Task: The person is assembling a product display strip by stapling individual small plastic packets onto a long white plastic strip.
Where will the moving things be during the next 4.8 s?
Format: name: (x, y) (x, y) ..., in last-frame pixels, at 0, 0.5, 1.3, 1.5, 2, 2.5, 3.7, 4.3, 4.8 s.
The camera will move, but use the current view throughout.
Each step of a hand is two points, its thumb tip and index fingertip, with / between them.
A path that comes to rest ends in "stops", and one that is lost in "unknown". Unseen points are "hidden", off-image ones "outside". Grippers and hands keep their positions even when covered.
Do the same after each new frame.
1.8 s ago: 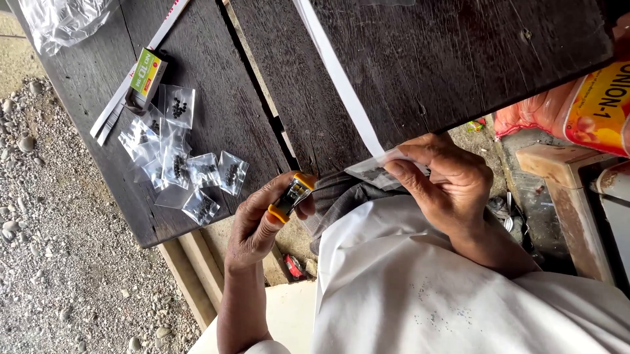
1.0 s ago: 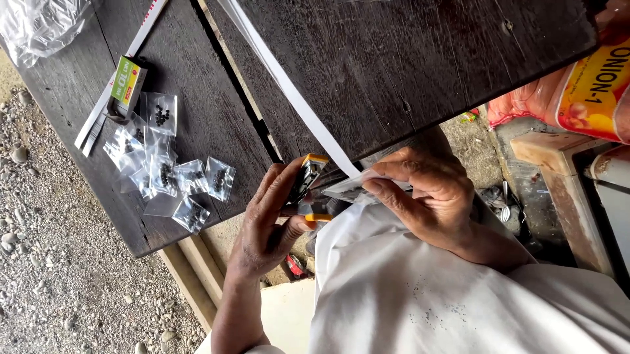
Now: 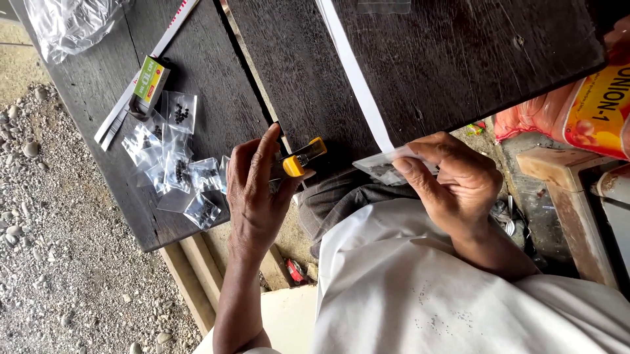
yellow and metal stapler: (300, 160) (295, 155) (270, 172) (285, 172) (311, 183) (329, 187) (330, 190) (332, 195) (334, 195)
long white plastic strip: (354, 77) (352, 74) (356, 75) (339, 81) (321, 90) (315, 90) (207, 113) (208, 107) (211, 105)
small clear packet of black beads: (384, 167) (382, 166) (383, 167) (378, 175) (371, 193) (368, 186) (353, 191) (354, 197) (356, 198)
left hand: (310, 171)/(273, 128) (302, 172)/(276, 136) (205, 191)/(279, 142) (252, 187)/(293, 148) (303, 211)/(308, 161) (338, 219)/(318, 155) (339, 210)/(330, 175) (322, 211)/(325, 180) (323, 209)/(325, 182)
right hand: (407, 160)/(409, 152) (405, 158)/(407, 150) (405, 161)/(406, 151) (397, 169)/(399, 159) (395, 188)/(395, 178) (388, 179)/(390, 170) (356, 189)/(352, 181) (359, 203)/(354, 189) (359, 202)/(356, 189)

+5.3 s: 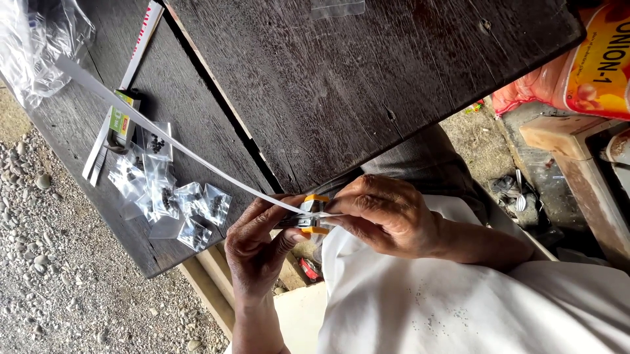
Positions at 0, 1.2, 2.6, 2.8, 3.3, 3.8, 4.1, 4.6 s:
yellow and metal stapler: (308, 214) (309, 207) (304, 216) (304, 216) (311, 231) (305, 252) (303, 262) (300, 247)
long white plastic strip: (177, 146) (176, 139) (205, 134) (233, 116) (201, 158) (269, 256) (190, 235) (270, 261)
small clear packet of black beads: (330, 215) (343, 209) (346, 205) (348, 209) (335, 224) (333, 238) (335, 241) (319, 240)
left hand: (298, 234)/(301, 200) (307, 226)/(295, 200) (309, 236)/(294, 201) (309, 234)/(292, 184) (293, 228)/(311, 222) (286, 256)/(301, 234) (283, 270)/(303, 236) (291, 243)/(300, 231)
right hand: (336, 220)/(328, 207) (336, 249)/(319, 172) (334, 216)/(324, 175) (340, 219)/(331, 177) (337, 228)/(326, 197) (342, 239)/(331, 210) (343, 241)/(332, 221) (327, 235)/(307, 226)

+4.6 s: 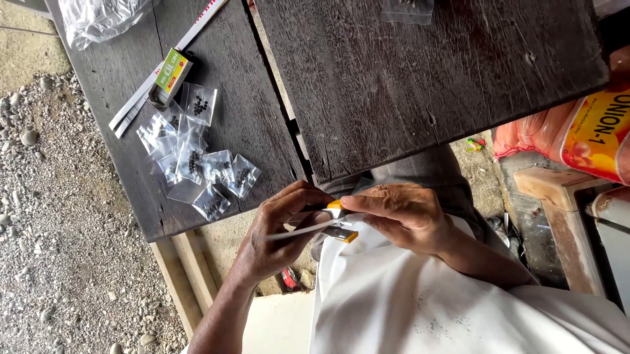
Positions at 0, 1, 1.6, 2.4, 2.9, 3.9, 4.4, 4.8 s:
yellow and metal stapler: (335, 221) (336, 212) (334, 219) (269, 193) (257, 137) (301, 145) (320, 200) (318, 193)
long white plastic strip: (303, 230) (262, 281) (281, 304) (421, 277) (411, 276) (359, 85) (297, 110) (291, 114)
small clear packet of black beads: (354, 218) hidden hidden (359, 211) (353, 213) (392, 183) (384, 195) (376, 199)
left hand: (328, 215)/(336, 207) (331, 211)/(331, 199) (332, 214)/(336, 208) (251, 147)/(283, 147) (216, 108)/(229, 95) (310, 171)/(286, 120) (327, 219)/(301, 170) (323, 209)/(305, 175)
right hand: (360, 216)/(347, 201) (356, 207)/(348, 210) (359, 212)/(350, 221) (371, 203)/(369, 200) (369, 205)/(363, 201) (395, 176)/(408, 143) (395, 195)/(410, 165) (385, 201)/(395, 176)

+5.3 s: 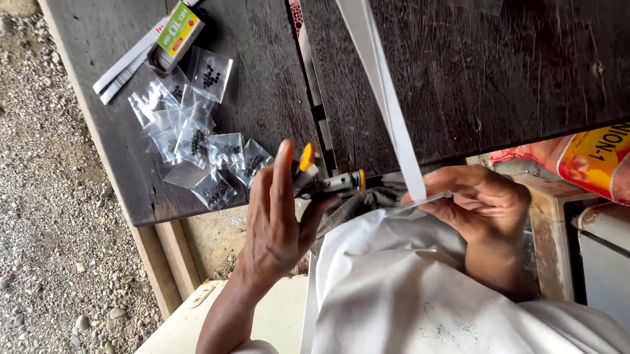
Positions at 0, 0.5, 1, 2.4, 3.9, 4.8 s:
yellow and metal stapler: (320, 177) (357, 210) (343, 232) (341, 215) (342, 205) (345, 205)
long white plastic strip: (386, 98) (368, 279) (388, 300) (279, 307) (250, 256) (228, 175)
small clear packet of black beads: (418, 204) (389, 222) (385, 230) (401, 232) (390, 218) (388, 219)
left hand: (338, 197)/(287, 151) (373, 228)/(370, 202) (366, 240)/(363, 221) (355, 261)/(337, 172) (342, 231)/(330, 172) (346, 227)/(336, 179)
right hand: (419, 202)/(430, 181) (397, 225)/(390, 219) (393, 231)/(384, 229) (386, 242)/(380, 223) (384, 218)/(381, 204) (380, 220)/(381, 205)

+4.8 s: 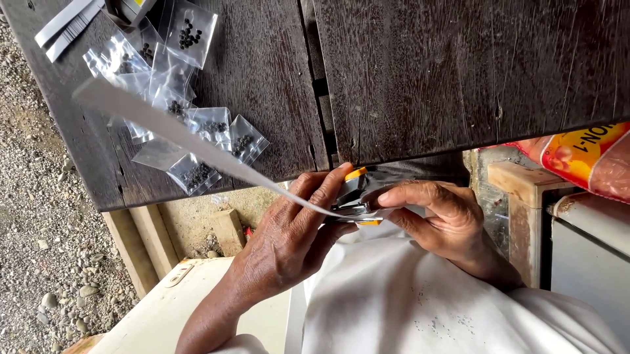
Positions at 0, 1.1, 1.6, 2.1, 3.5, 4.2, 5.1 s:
yellow and metal stapler: (351, 199) (361, 196) (368, 193) (367, 191) (351, 84) (341, 79) (341, 79)
long white plastic strip: (212, 157) (258, 152) (288, 136) (292, 83) (519, 40) (485, 32) (515, 24)
small clear packet of black beads: (394, 213) (396, 205) (402, 203) (409, 201) (444, 186) (428, 197) (430, 184)
small clear packet of black beads: (194, 174) (194, 174) (194, 174) (194, 174) (194, 174) (194, 174) (365, 167)
left hand: (351, 223)/(344, 169) (354, 213)/(356, 179) (359, 203)/(361, 187) (361, 209)/(368, 178) (363, 111)/(337, 66) (151, 178)/(112, 147) (331, 197)/(361, 180)
right hand: (385, 214)/(387, 197) (380, 226)/(370, 168) (379, 211)/(371, 176) (384, 212)/(387, 166) (471, 163)/(473, 160) (449, 179)/(446, 169) (463, 170)/(448, 154)

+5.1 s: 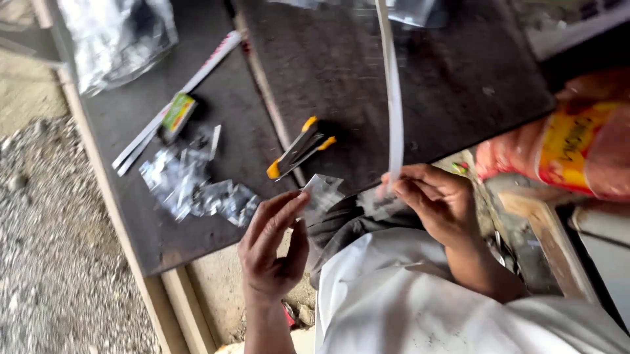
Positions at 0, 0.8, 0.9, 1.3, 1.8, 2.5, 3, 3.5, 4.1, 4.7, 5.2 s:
long white plastic strip: (393, 88) (342, 80) (354, 78) (346, 82) (366, 79) (339, 90) (265, 84) (252, 86) (299, 67) (298, 85) (287, 74)
small clear packet of black beads: (380, 202) (395, 206) (392, 207) (385, 208) (383, 199) (384, 205) (374, 212) (373, 186) (367, 190) stops
small clear packet of black beads: (320, 195) (389, 192) (383, 187) (373, 191) (373, 188) (378, 196) (347, 199) (372, 168) (363, 177) stops
left hand: (297, 218)/(306, 198) (393, 200)/(408, 174) (399, 183)/(398, 174) (384, 191)/(375, 160) (366, 184)/(360, 180) (384, 183)/(376, 181) (330, 180)/(331, 184) (356, 164)/(345, 171) (360, 172)/(355, 167) (364, 162)/(354, 167) (361, 160)/(351, 167)
right hand: (398, 185)/(388, 177) (398, 181)/(383, 174) (398, 178)/(378, 174) (384, 189)/(382, 181) (390, 190)/(388, 175) (393, 188)/(385, 178) (432, 199)/(369, 182) (366, 176)/(353, 158) (367, 169)/(362, 158) stops

